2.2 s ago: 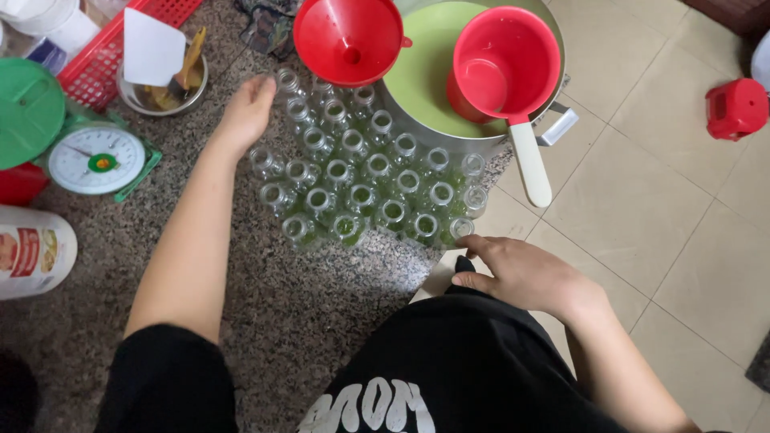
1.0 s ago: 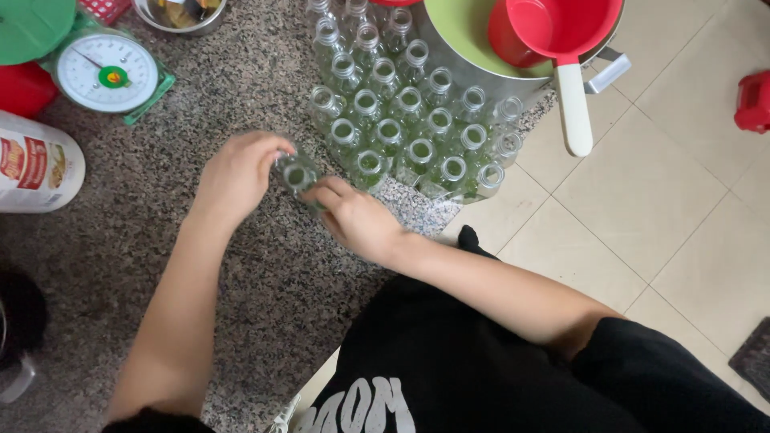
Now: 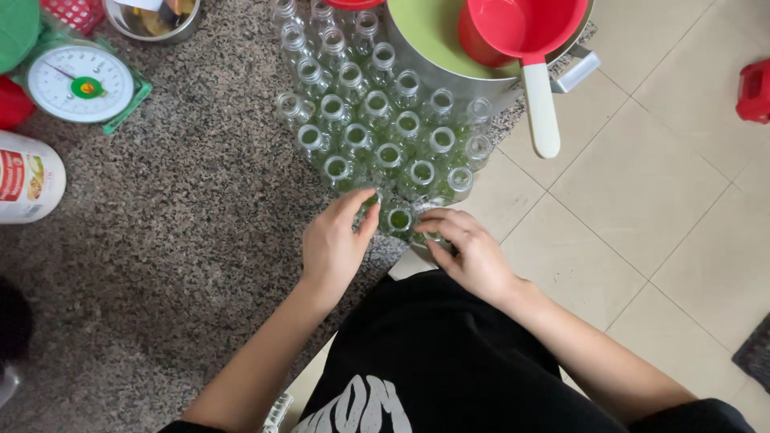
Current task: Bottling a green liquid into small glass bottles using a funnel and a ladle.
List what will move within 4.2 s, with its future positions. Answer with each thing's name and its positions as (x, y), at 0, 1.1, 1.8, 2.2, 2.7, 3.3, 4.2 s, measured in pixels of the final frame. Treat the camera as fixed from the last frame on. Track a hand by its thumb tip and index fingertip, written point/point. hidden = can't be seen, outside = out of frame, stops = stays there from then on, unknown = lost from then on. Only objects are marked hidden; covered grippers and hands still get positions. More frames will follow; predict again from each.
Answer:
red plastic funnel: (353, 4) (353, 4) (353, 4) outside stops
red ladle with white handle: (521, 29) (521, 29) (516, 26) (519, 2) outside outside outside
left hand: (375, 206)/(368, 190) (411, 228)/(388, 200) (301, 31)/(297, 29) (314, 4)/(325, 25) outside/(342, 1) outside outside
right hand: (428, 245)/(417, 228) (468, 223)/(471, 214) (585, 103)/(565, 109) (563, 101)/(564, 63) (607, 74)/(592, 56) outside outside

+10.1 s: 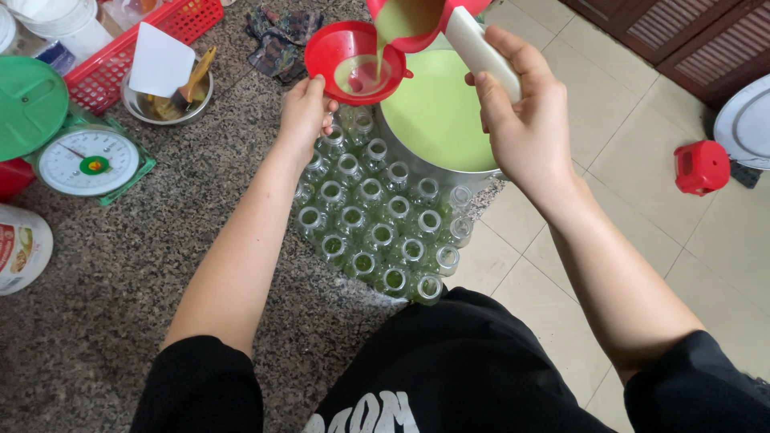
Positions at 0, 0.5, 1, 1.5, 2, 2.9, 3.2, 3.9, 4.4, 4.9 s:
red ladle with white handle: (426, 19) (422, 20) (419, 21) (411, 20) (401, 19) (493, 61) (474, 85) (476, 37) (446, 22) (446, 23)
left hand: (320, 76)/(335, 87) (320, 76)/(332, 86) (320, 76)/(333, 86) (320, 77)/(332, 86) (318, 76)/(331, 86) (325, 86)/(335, 92) (328, 90)/(339, 93) stops
right hand: (481, 77)/(489, 29) (477, 80)/(484, 31) (472, 87)/(478, 36) (466, 87)/(472, 34) (458, 93)/(461, 41) (525, 126)/(528, 97) (496, 157)/(497, 130) (555, 79)/(553, 59) (503, 63)/(506, 32) (495, 63)/(500, 31)

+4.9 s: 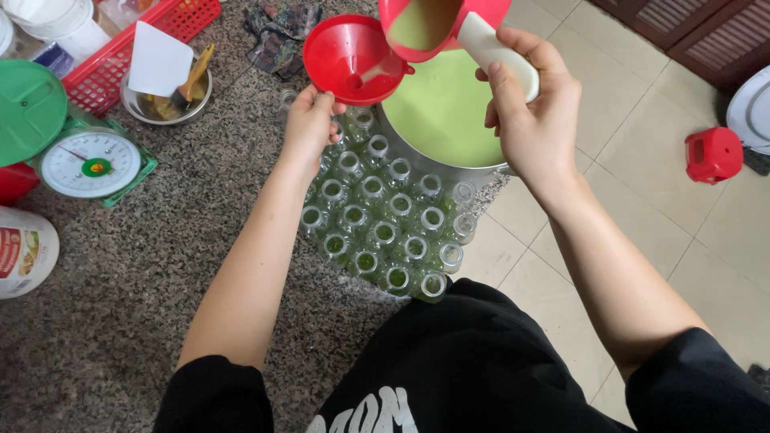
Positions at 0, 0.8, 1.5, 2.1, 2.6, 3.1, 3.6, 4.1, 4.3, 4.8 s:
red ladle with white handle: (443, 25) (443, 28) (442, 30) (442, 31) (442, 32) (442, 32) (442, 30) (481, 46) (498, 54) (498, 57)
right hand: (494, 65)/(499, 32) (494, 69)/(498, 35) (493, 70)/(496, 36) (490, 72)/(493, 38) (490, 72)/(493, 39) (489, 72)/(493, 38) (498, 68)/(503, 37) (582, 83)/(574, 61) (590, 94)/(583, 74) (586, 96)/(580, 77)

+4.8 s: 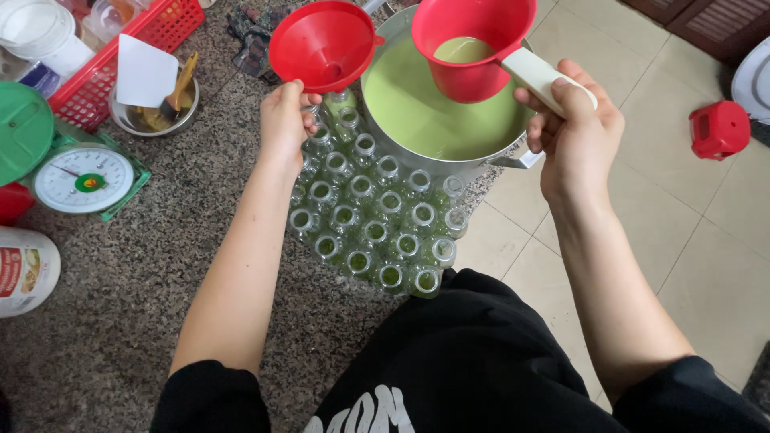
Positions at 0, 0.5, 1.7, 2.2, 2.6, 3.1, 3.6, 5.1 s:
red plastic funnel: (322, 47) (288, 50) (291, 77) (291, 76) (292, 76) stops
red ladle with white handle: (473, 46) (474, 48) (365, 38) (363, 35) (361, 35) (361, 35) (358, 37) (340, 42)
left hand: (298, 82)/(309, 90) (263, 90)/(278, 98) (274, 106)/(288, 106) (274, 105)/(289, 103) (275, 105)/(290, 107) (273, 110)/(286, 105) (231, 174)/(206, 160) (294, 247)/(250, 200)
right hand: (565, 82)/(560, 61) (563, 86)/(559, 64) (421, 98)/(418, 61) (422, 93)/(418, 54) (420, 93)/(416, 53) (418, 93)/(415, 53) (419, 95)/(414, 54) (409, 100)/(401, 64)

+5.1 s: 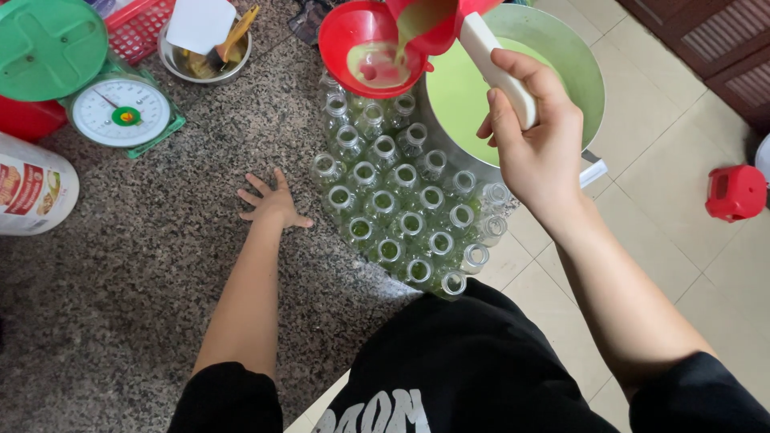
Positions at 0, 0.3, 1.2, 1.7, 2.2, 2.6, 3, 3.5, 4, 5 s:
red ladle with white handle: (440, 22) (432, 21) (534, 51) (518, 83) (522, 74) (507, 27) (485, 23) (477, 25) stops
right hand: (494, 94)/(495, 56) (490, 99)/(491, 61) (621, 98)/(619, 76) (534, 150)/(539, 130) (622, 108)/(616, 91) (615, 56)/(616, 33) (565, 52)/(572, 28) (548, 57)/(557, 26) stops

